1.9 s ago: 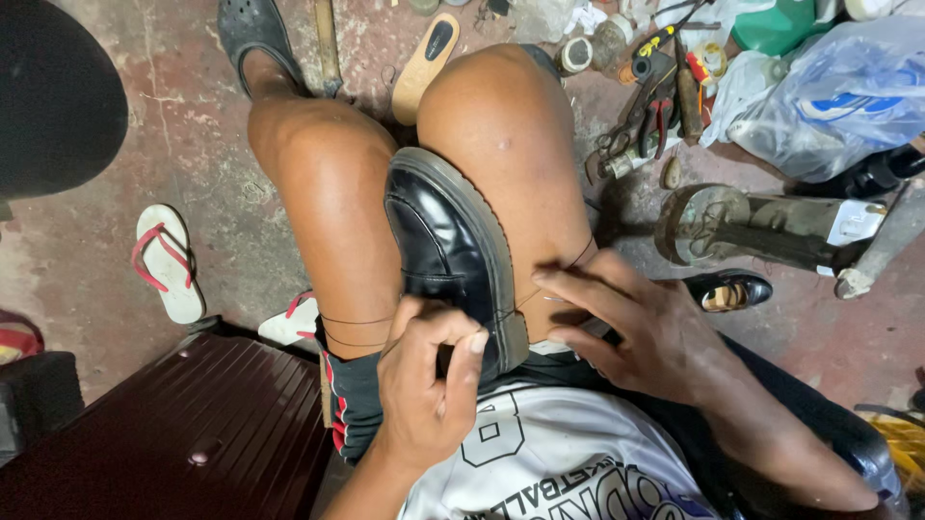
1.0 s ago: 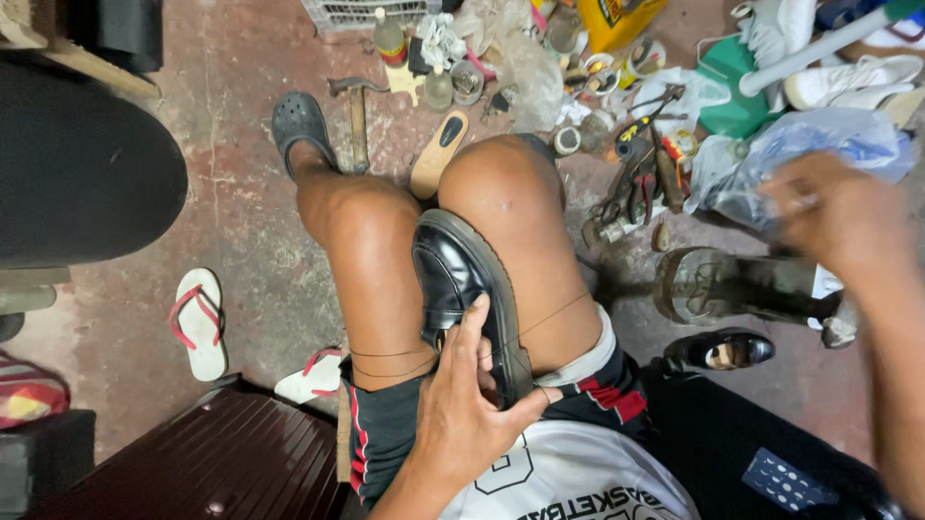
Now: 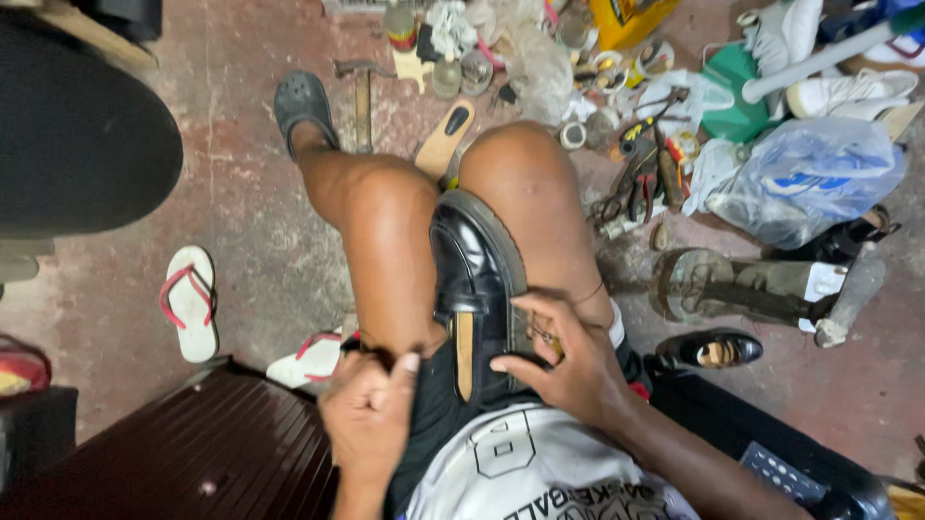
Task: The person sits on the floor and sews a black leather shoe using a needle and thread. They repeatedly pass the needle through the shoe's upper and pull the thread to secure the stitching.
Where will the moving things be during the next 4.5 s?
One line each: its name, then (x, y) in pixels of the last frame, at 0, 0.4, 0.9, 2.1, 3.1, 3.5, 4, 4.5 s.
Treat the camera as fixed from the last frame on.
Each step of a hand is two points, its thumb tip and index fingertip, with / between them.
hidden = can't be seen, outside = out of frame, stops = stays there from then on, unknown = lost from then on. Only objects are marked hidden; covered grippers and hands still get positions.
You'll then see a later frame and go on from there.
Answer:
black leather loafer: (477, 296) (478, 296) (481, 298) (481, 290) (481, 301) (481, 300) (487, 295) (531, 284)
sewing awl needle: (546, 339) (551, 343) (549, 340) hidden (529, 336) (531, 331) (559, 327) (618, 309)
dark sewing thread: (578, 299) (411, 355) (380, 353) (377, 352) (573, 304) (573, 304) (367, 352) (403, 355)
left hand: (410, 359)/(382, 401) (368, 368)/(346, 367) (470, 349)/(447, 377) (488, 342)/(468, 358) (484, 339)/(456, 372) (499, 341)/(486, 361) (443, 362)/(454, 354) (480, 378)/(462, 356)
right hand: (500, 367)/(521, 302) (502, 359)/(517, 292) (529, 374)/(539, 288) (533, 284)/(547, 314) (560, 356)/(531, 326) (561, 356)/(541, 329) (538, 327)/(547, 318) (582, 316)/(584, 310)

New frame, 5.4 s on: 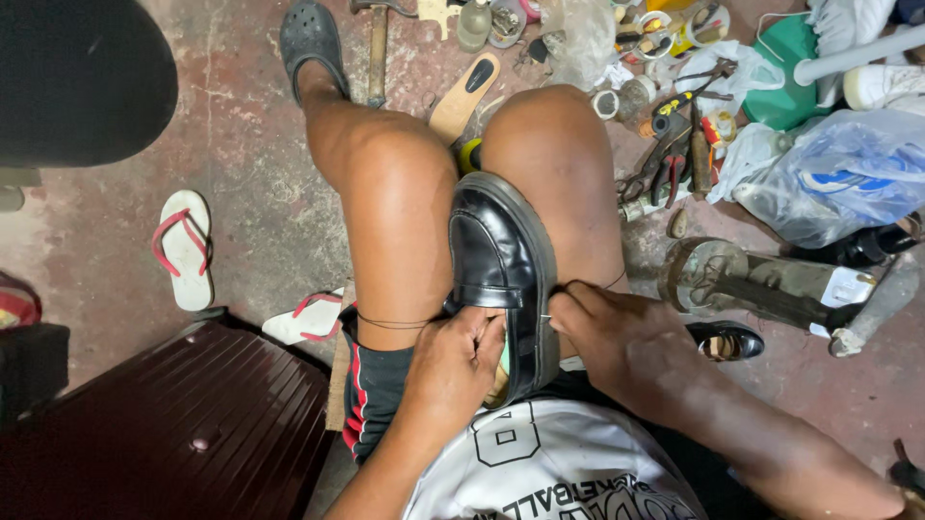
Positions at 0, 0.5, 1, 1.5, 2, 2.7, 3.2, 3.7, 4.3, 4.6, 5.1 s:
black leather loafer: (504, 285) (501, 285) (490, 268) (488, 267) (494, 270) (499, 287) (495, 281) (498, 281) (500, 283) (498, 255) (496, 273)
sewing awl needle: (549, 316) (638, 301) (634, 338) (618, 353) (689, 234) (615, 330) (558, 327) (583, 331) hidden hidden hidden
dark sewing thread: (397, 324) (583, 300) (596, 300) (564, 344) (572, 291) (573, 323) (407, 314) (568, 304) (587, 277) (582, 267) (565, 252)
left hand: (502, 321)/(497, 317) (501, 330)/(502, 321) (583, 345)/(576, 321) (520, 360)/(536, 292) (567, 368)/(521, 254) (464, 336)/(468, 310) (350, 334)/(329, 381) (494, 338)/(470, 350) (489, 336)/(483, 329) (501, 329)/(483, 338) (492, 323)/(476, 334)
right hand: (567, 334)/(562, 317) (602, 306)/(649, 297) (600, 342)/(640, 333) (589, 367)/(600, 358) (713, 231)/(694, 212) (623, 323)/(597, 287) (503, 345)/(538, 275) (568, 373)/(584, 273) (567, 330)/(576, 344) (499, 298)/(516, 310) (544, 259)/(555, 291)

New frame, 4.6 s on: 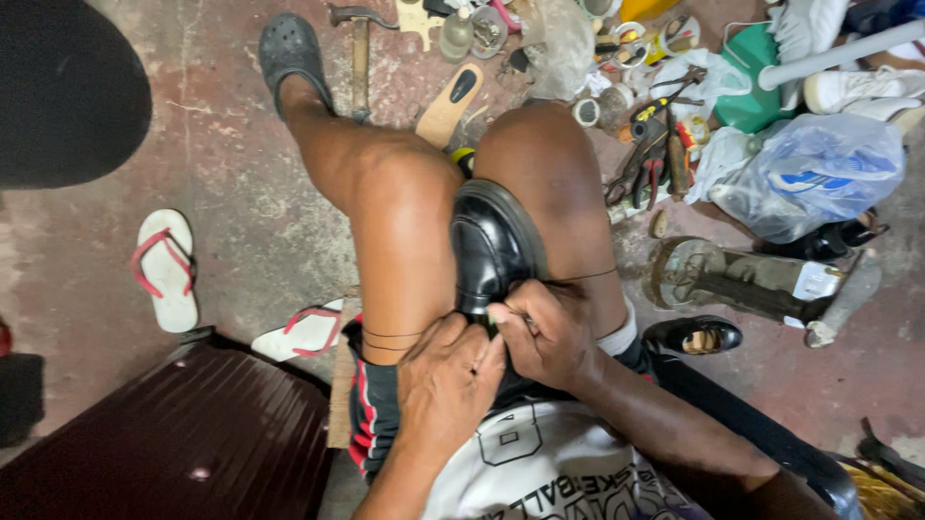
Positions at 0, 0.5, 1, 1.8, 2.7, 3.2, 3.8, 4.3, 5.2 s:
black leather loafer: (496, 267) (496, 286) (492, 300) (492, 296) (540, 286) (510, 293) (503, 297) (501, 300) (496, 285)
sewing awl needle: hidden hidden hidden (543, 327) (629, 312) (561, 317) (610, 308) (652, 301) (600, 343)
dark sewing thread: (578, 277) (563, 264) (575, 294) (583, 290) (398, 348) (401, 345) (399, 347) (582, 302) (567, 348)
left hand: (503, 341)/(485, 350) (494, 335)/(478, 347) (495, 337)/(467, 359) (510, 338)/(498, 341) (488, 379)/(467, 335) (484, 340)/(492, 328) (500, 331)/(495, 331) (487, 350)/(490, 336) (525, 361)/(528, 307)
right hand: (498, 309)/(514, 320) (542, 271)/(553, 301) (651, 289)/(629, 273) (573, 348)/(555, 330) (590, 316)/(595, 306) (559, 324)/(569, 314) (562, 334)/(560, 317) (611, 304)/(655, 304) (588, 366)/(598, 350)

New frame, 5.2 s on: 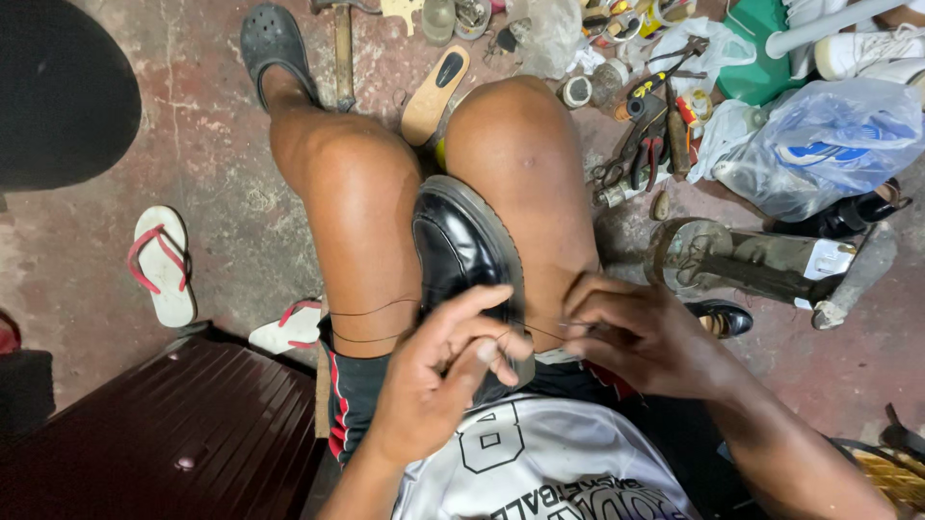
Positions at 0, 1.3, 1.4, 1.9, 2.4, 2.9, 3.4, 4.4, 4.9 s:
black leather loafer: (467, 267) (474, 287) (477, 285) (486, 279) (480, 280) (475, 280) (474, 283) (465, 279) (469, 285)
sewing awl needle: (581, 326) (609, 321) (598, 324) (555, 312) (548, 315) (556, 317) (565, 319) (578, 316) (585, 315)
dark sewing thread: (542, 331) (552, 307) (548, 304) (400, 334) (381, 340) (577, 277) (363, 339) (577, 252) (554, 290)
left hand: (498, 345)/(502, 290) (423, 340)/(422, 312) (406, 346)/(395, 330) (158, 398)/(166, 452) (366, 351)/(345, 402) (471, 332)/(457, 332) (453, 341)/(454, 333) (449, 317)/(451, 322) (478, 329)/(469, 307)
right hand: (569, 350)/(579, 333) (620, 317)/(587, 274) (597, 333)/(585, 275) (498, 343)/(528, 275) (491, 341)/(521, 273) (541, 370)/(544, 255) (548, 327)/(565, 319) (488, 272)/(497, 281) (578, 318)/(563, 289)

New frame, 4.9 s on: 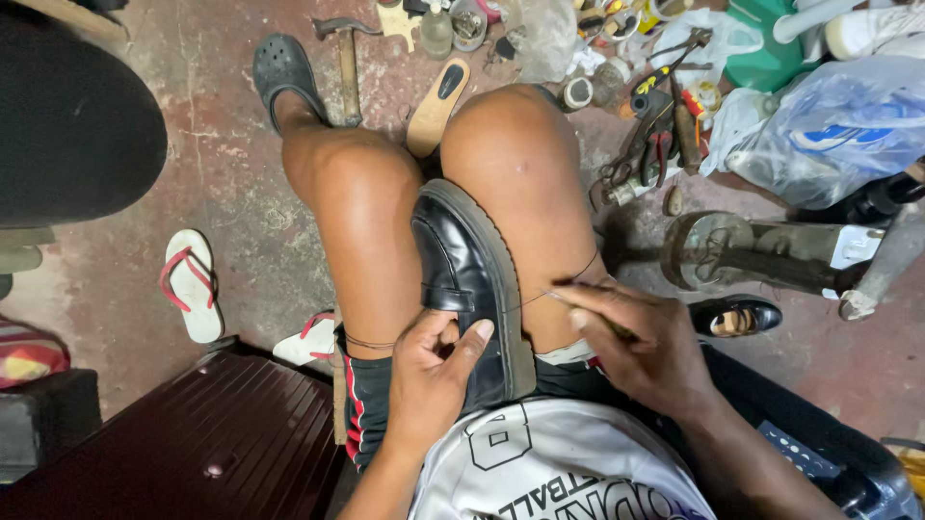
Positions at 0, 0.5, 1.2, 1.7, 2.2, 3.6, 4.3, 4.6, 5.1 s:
black leather loafer: (474, 289) (471, 289) (475, 284) (508, 277) (490, 282) (468, 278) stops
sewing awl needle: (590, 313) (526, 312) (547, 306) (603, 291) (571, 300) hidden (599, 329) (509, 328) (566, 311)
dark sewing thread: (556, 289) (572, 277) (360, 348) (381, 338) (387, 337) (561, 285) (542, 327) (386, 329) (571, 280)
left hand: (484, 331)/(475, 310) (488, 330)/(460, 350) (448, 346)/(458, 334) (452, 361)/(434, 324) (457, 328)/(473, 333) (495, 356)/(477, 330) (496, 352)/(503, 285) (552, 364)/(494, 260) (563, 361)/(486, 248)
right hand: (583, 317)/(566, 289) (554, 328)/(528, 303) (525, 308)/(536, 297) (563, 298)/(569, 289) (542, 308)/(545, 296) (599, 313)/(640, 301) (572, 347)/(578, 332) (528, 338)/(532, 325) (785, 204)/(800, 189)

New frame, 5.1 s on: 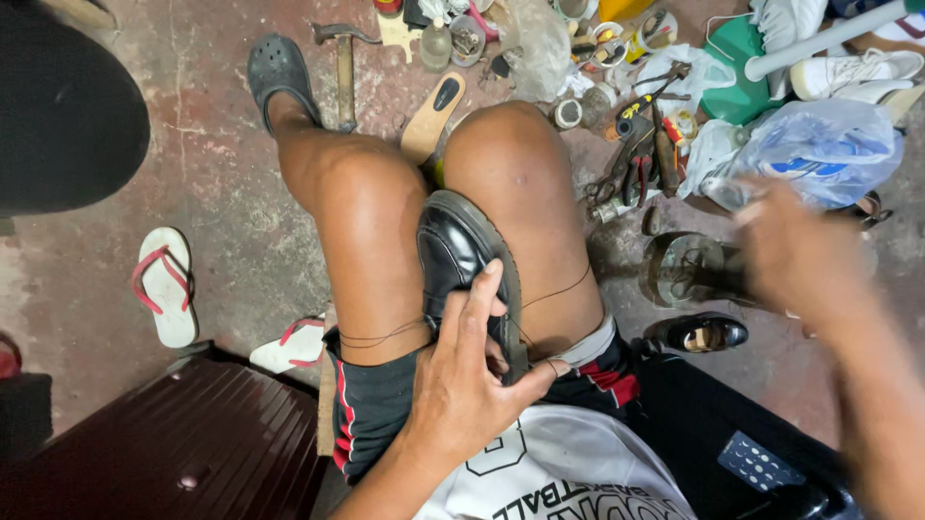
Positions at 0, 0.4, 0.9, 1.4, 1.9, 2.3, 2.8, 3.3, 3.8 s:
black leather loafer: (468, 282) (478, 289) (479, 293) (480, 292) (480, 292) (468, 260) (470, 297) stops
sewing awl needle: (559, 322) (612, 307) (540, 317) (534, 289) hidden hidden hidden (566, 326) (524, 310)
dark sewing thread: (556, 293) (554, 296) (397, 351) (365, 343) (555, 262) (556, 262) (560, 242) (555, 273) (555, 273)
left hand: (557, 371)/(486, 259) (441, 342)/(419, 295) (306, 362)/(283, 393) (465, 338)/(440, 363) (471, 337)/(465, 326) (472, 322)/(456, 338) (470, 337)/(462, 331) (481, 334)/(471, 341) (492, 335)/(476, 345)
right hand: (757, 229)/(770, 216) (619, 304)/(595, 260) (492, 338)/(519, 269) (531, 349)/(542, 265) (526, 315)/(529, 329) (461, 278)/(484, 293) (582, 248)/(548, 268) (562, 328)/(543, 304) (554, 330)/(533, 304)

